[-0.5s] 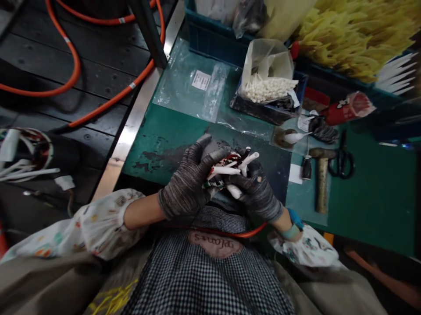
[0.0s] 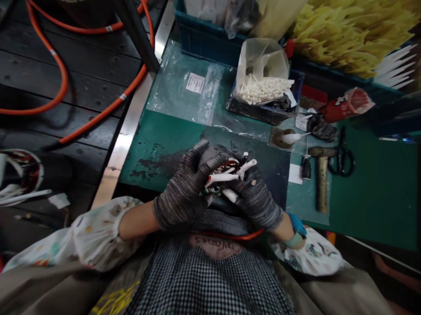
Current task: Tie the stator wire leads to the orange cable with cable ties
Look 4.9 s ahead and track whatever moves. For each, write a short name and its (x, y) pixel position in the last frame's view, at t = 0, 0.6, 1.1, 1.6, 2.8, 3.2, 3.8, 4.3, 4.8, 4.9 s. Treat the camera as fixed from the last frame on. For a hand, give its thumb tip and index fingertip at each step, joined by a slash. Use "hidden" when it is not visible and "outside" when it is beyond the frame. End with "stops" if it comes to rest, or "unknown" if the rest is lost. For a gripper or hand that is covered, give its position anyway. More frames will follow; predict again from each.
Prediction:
stator with orange cable: (224, 173) (201, 153) (203, 150) (205, 153) (197, 144) (201, 147) (204, 151) (202, 152) (207, 152) (208, 154)
white cable tie: hidden hidden hidden (276, 145) hidden hidden hidden hidden (210, 174) (207, 175)
left hand: (215, 189)/(224, 158) (196, 158)/(201, 123) (185, 177)/(204, 170) (207, 175)/(209, 169) (198, 171)/(199, 170) (202, 169)/(204, 160) (212, 172)/(214, 166) (211, 171)/(214, 168) stops
right hand: (222, 187)/(220, 179) (213, 154)/(204, 150) (276, 101)/(281, 92) (310, 128)/(317, 132) (210, 147)/(216, 149) (212, 161)/(217, 153) (212, 165)/(208, 163) (214, 162)/(211, 159) (220, 184)/(212, 183) (215, 193)/(202, 197)

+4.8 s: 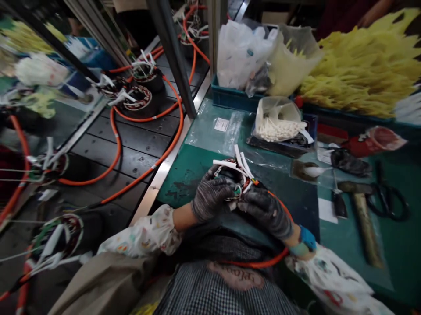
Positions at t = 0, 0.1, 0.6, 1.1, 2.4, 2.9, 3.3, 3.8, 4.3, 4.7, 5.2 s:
stator with orange cable: (230, 179) (232, 181) (228, 181) (221, 184) (221, 180) (221, 179) (220, 181) (219, 180) (221, 179) (218, 179) hidden
white cable tie: (233, 200) (231, 201) (238, 194) (244, 189) (244, 172) (245, 172) (245, 171) (246, 173) (246, 171) (257, 160) hidden
white cable tie: hidden hidden hidden hidden hidden (231, 216) (218, 182) (224, 201) (221, 199) (226, 188) hidden
left hand: (237, 201)/(237, 197) (235, 198)/(238, 197) (215, 191)/(229, 194) (213, 200)/(216, 195) (221, 200)/(219, 194) (221, 201)/(219, 193) (223, 199)/(221, 195) stops
right hand: (243, 212)/(235, 209) (238, 220)/(226, 222) (237, 175)/(236, 162) (257, 142)/(261, 131) unknown

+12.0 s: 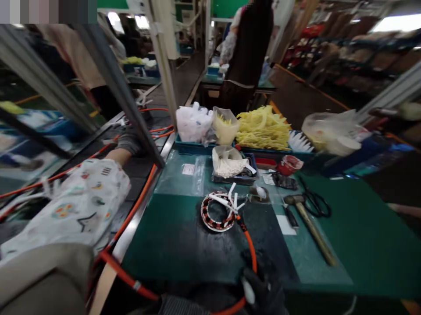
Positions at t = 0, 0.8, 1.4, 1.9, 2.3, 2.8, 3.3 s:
stator with orange cable: (218, 212) (217, 209) (217, 208) (215, 207) (198, 224) (192, 228) (189, 227)

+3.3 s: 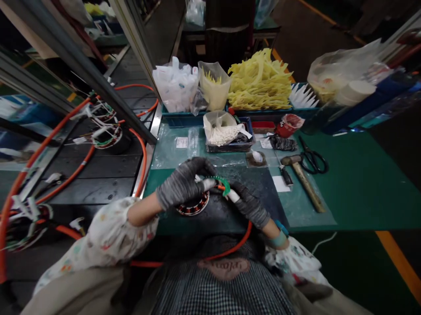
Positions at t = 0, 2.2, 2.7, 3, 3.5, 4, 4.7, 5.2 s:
stator with orange cable: (192, 196) (179, 198) (195, 192) (199, 190) (203, 192) (199, 203) (190, 212) (191, 212)
curved green circuit board: (222, 183) hidden (220, 181) (225, 183) (187, 201) hidden hidden hidden

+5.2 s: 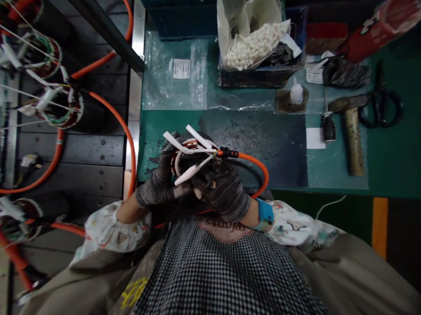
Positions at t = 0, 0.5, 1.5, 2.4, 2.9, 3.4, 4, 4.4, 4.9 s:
stator with orange cable: (195, 163) (202, 165) (231, 153) (225, 146) (207, 136) (203, 140) (202, 137) (203, 137) (205, 134)
curved green circuit board: hidden hidden hidden (218, 163) hidden hidden (209, 145) stops
left hand: (191, 190)/(177, 145) (205, 188)/(188, 139) (222, 171)/(213, 133) (216, 155)/(213, 117) (200, 151)/(212, 149) (187, 156)/(207, 147) (203, 154)/(205, 150) (207, 149)/(205, 150) (208, 150)/(206, 151)
right hand: (193, 181)/(187, 175) (215, 173)/(205, 158) (229, 164)/(224, 146) (220, 155)/(217, 142) (213, 143)/(207, 140) (214, 152)/(211, 146) (277, 47)/(277, 36) (274, 48)/(271, 41) (280, 47)/(278, 43)

